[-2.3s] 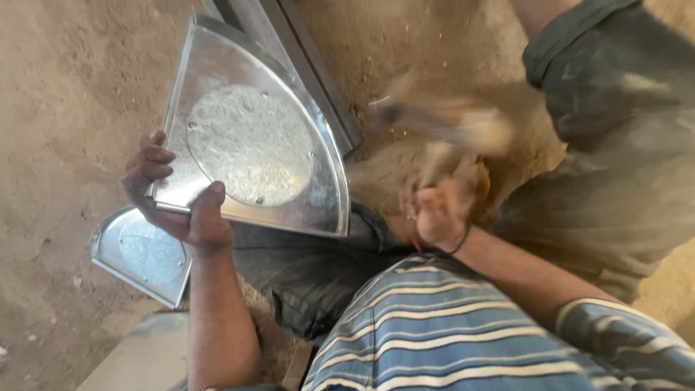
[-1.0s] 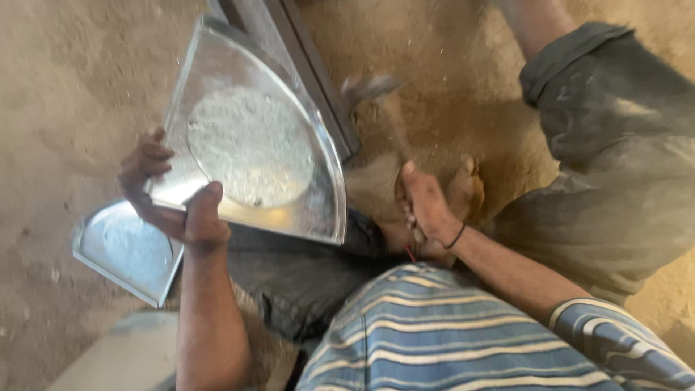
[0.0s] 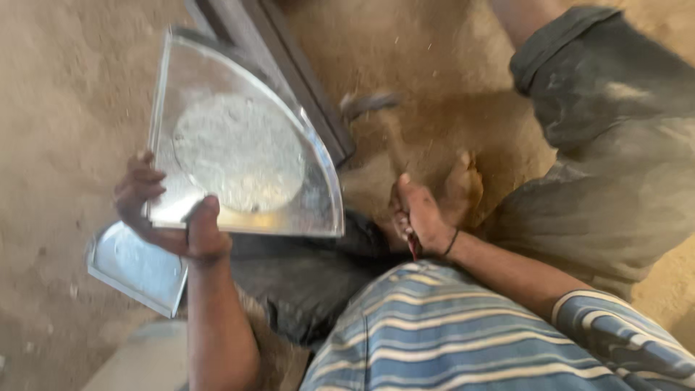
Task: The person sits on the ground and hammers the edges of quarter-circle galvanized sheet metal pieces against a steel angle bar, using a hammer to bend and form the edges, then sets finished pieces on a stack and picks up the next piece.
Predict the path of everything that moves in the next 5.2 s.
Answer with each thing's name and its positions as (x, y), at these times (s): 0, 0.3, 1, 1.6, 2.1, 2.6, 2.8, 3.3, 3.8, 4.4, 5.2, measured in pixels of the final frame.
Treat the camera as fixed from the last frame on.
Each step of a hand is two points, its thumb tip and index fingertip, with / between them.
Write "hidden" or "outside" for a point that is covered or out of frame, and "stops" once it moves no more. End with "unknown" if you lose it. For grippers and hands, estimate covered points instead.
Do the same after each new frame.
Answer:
quarter-circle galvanized metal tray: (235, 148) (238, 153) (242, 161) (243, 171) (243, 171) (245, 181) (248, 183) (241, 188) (247, 189) (244, 183) (243, 174)
wooden-handled hammer: (395, 143) (383, 153) (401, 149) (366, 146) (422, 124) (376, 149) (468, 140) (381, 155) (420, 123) (401, 135) (375, 166)
left hand: (204, 200)/(161, 193) (207, 204)/(166, 199) (202, 204)/(160, 194) (205, 204)/(161, 190) (203, 207)/(162, 189) (204, 214)/(164, 192) (207, 216)/(170, 198) (201, 215)/(164, 192) (207, 223)/(170, 205) (210, 226)/(173, 212) (211, 217)/(175, 210)
right hand: (402, 181)/(400, 212) (397, 187)/(396, 217) (398, 183)/(399, 214) (392, 172)/(399, 193) (412, 165)/(405, 196) (402, 179)/(401, 209) (424, 181)/(413, 200) (405, 170)/(402, 201) (414, 165)/(406, 199) (409, 170)/(402, 206) (392, 182)/(395, 211)

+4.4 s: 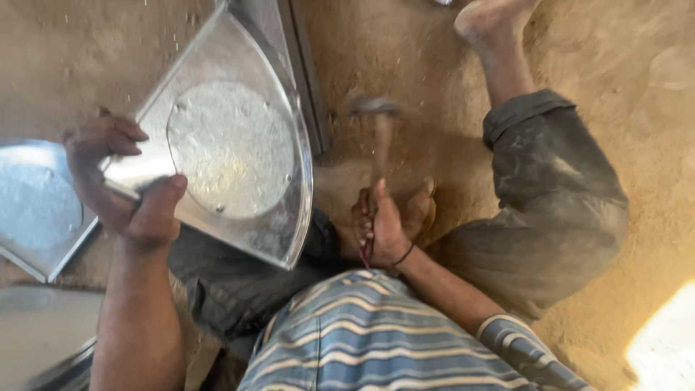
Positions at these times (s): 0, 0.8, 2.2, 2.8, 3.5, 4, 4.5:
quarter-circle galvanized metal tray: (225, 146) (225, 136) (219, 159) (219, 165) (218, 165) (217, 164) (216, 171)
wooden-handled hammer: (380, 150) (346, 171) (354, 158) (394, 162) (361, 146) (344, 173) (373, 163)
left hand: (169, 181)/(128, 152) (172, 172)/(131, 150) (228, 215)/(166, 200) (225, 222)/(153, 211) (224, 220)/(156, 205) (224, 221)/(161, 204) (220, 225)/(150, 211)
right hand: (377, 184)/(363, 216) (359, 191)/(353, 220) (344, 178)/(346, 181) (385, 209)/(377, 213) (364, 185)/(356, 210) (357, 193)/(348, 222) (358, 195)/(349, 218)

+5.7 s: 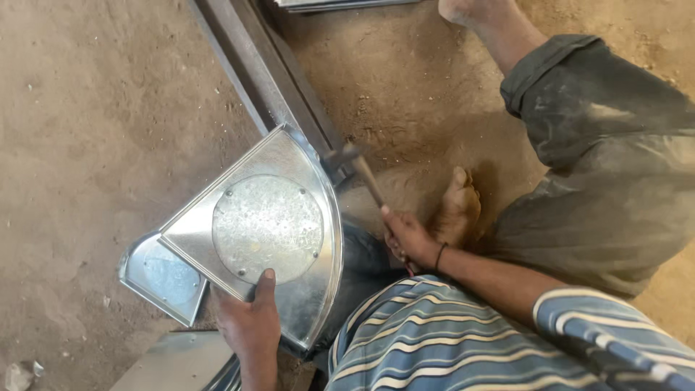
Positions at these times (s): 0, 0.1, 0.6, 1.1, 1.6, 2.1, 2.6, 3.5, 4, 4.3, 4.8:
quarter-circle galvanized metal tray: (263, 230) (264, 230) (266, 240) (262, 241) (262, 239) (265, 246) (264, 244) (264, 239) (263, 242) (264, 251) (262, 256)
wooden-handled hammer: (372, 187) (390, 178) (416, 194) (374, 178) (366, 197) (363, 185) (385, 156) (368, 178) (367, 192) (358, 196) (366, 162)
left hand: (272, 275)/(226, 266) (273, 276)/(228, 266) (269, 286)/(226, 277) (266, 285)/(221, 278) (263, 281)/(209, 273) (261, 288)/(204, 279) (265, 289)/(219, 281) (271, 288)/(223, 286) (265, 287)/(215, 284) (263, 293)/(219, 288) (259, 299)/(212, 289)
right hand: (392, 209)/(395, 236) (396, 211)/(398, 238) (401, 218)/(396, 221) (391, 204)/(396, 230) (381, 210)/(388, 233) (378, 201)/(384, 215) (397, 196)/(396, 223) (383, 205)/(387, 234) (384, 209)/(387, 239) (378, 211)/(387, 238) (387, 205)/(391, 226)

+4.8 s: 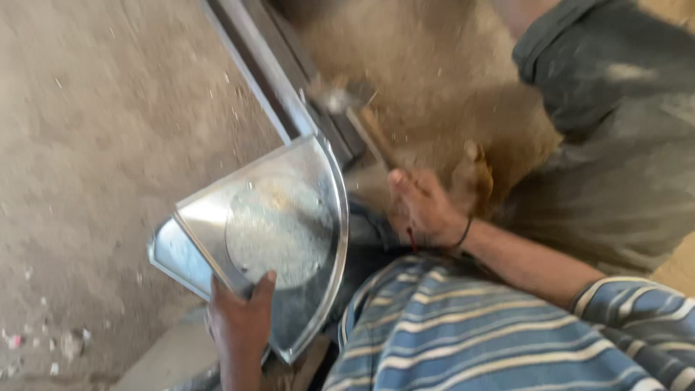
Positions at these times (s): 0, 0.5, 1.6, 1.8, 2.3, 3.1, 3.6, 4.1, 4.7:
wooden-handled hammer: (374, 139) (403, 142) (376, 160) (382, 155) (398, 149) (374, 156) (376, 169) (375, 156) (372, 157)
left hand: (273, 276)/(230, 267) (267, 281)/(228, 269) (262, 281)/(222, 265) (261, 282)/(218, 271) (273, 288)/(232, 281) (276, 280)/(229, 272) (271, 281)/(227, 267) stops
right hand: (396, 181)/(402, 203) (399, 174)/(405, 200) (392, 181)/(396, 201) (394, 182)/(399, 210) (396, 170)/(398, 185) (386, 180)/(390, 187) (385, 188)/(385, 191) (387, 190)/(396, 192) (384, 181)/(391, 187)

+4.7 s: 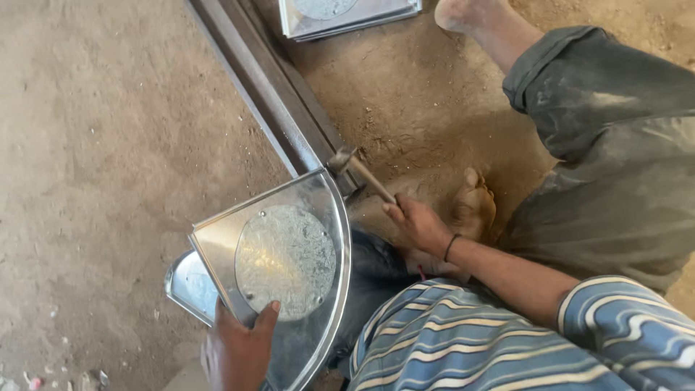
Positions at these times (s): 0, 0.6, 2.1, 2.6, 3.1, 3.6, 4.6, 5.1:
quarter-circle galvanized metal tray: (281, 265) (280, 265) (288, 268) (294, 268) (291, 264) (298, 247) (242, 85) outside
wooden-handled hammer: (376, 186) (375, 184) (374, 179) (383, 193) (382, 186) (397, 177) stops
left hand: (277, 307)/(236, 292) (277, 302)/(235, 287) (290, 313)/(246, 300) (300, 310)/(256, 304) (298, 307)/(255, 301) (292, 284)/(275, 286) (230, 136)/(232, 126) (320, 16)/(309, 14)
right hand: (389, 209)/(396, 214) (379, 201)/(386, 213) (384, 197)/(391, 220) (390, 205)/(398, 229) (390, 211)/(394, 233) (388, 189)/(397, 202) (409, 214)/(424, 212) (412, 215)/(426, 214)

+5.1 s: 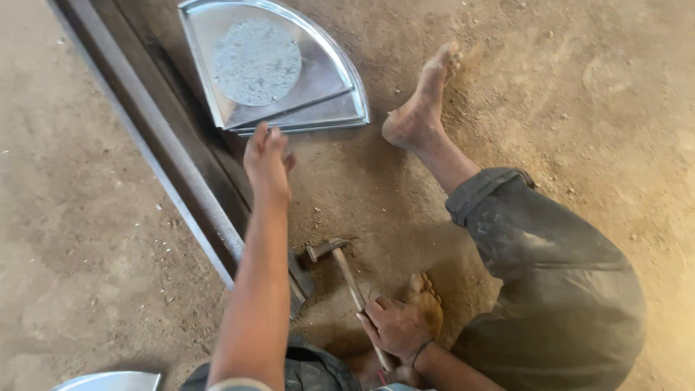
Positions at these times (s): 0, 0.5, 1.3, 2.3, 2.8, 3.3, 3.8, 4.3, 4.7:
wooden-handled hammer: (352, 285) (366, 268) (387, 244) stops
quarter-circle galvanized metal tray: (113, 383) (113, 383) (113, 383) outside outside outside (241, 282) (257, 290) (260, 283)
long steel rail bar: (157, 125) (128, 162) (156, 140) (136, 126) stops
left hand: (273, 125)/(258, 116) (237, 273)/(240, 285) (275, 258)/(267, 275) outside outside outside (206, 357)/(201, 355) (259, 347)/(261, 365) (237, 354)/(232, 358)
right hand: (360, 318)/(373, 316) (378, 293)/(386, 278) (311, 280)/(298, 229) (401, 291)/(404, 258) (391, 274)/(394, 242) (325, 283)/(334, 256) (304, 298)/(309, 285) (338, 342)/(331, 338) (342, 339)/(340, 339)

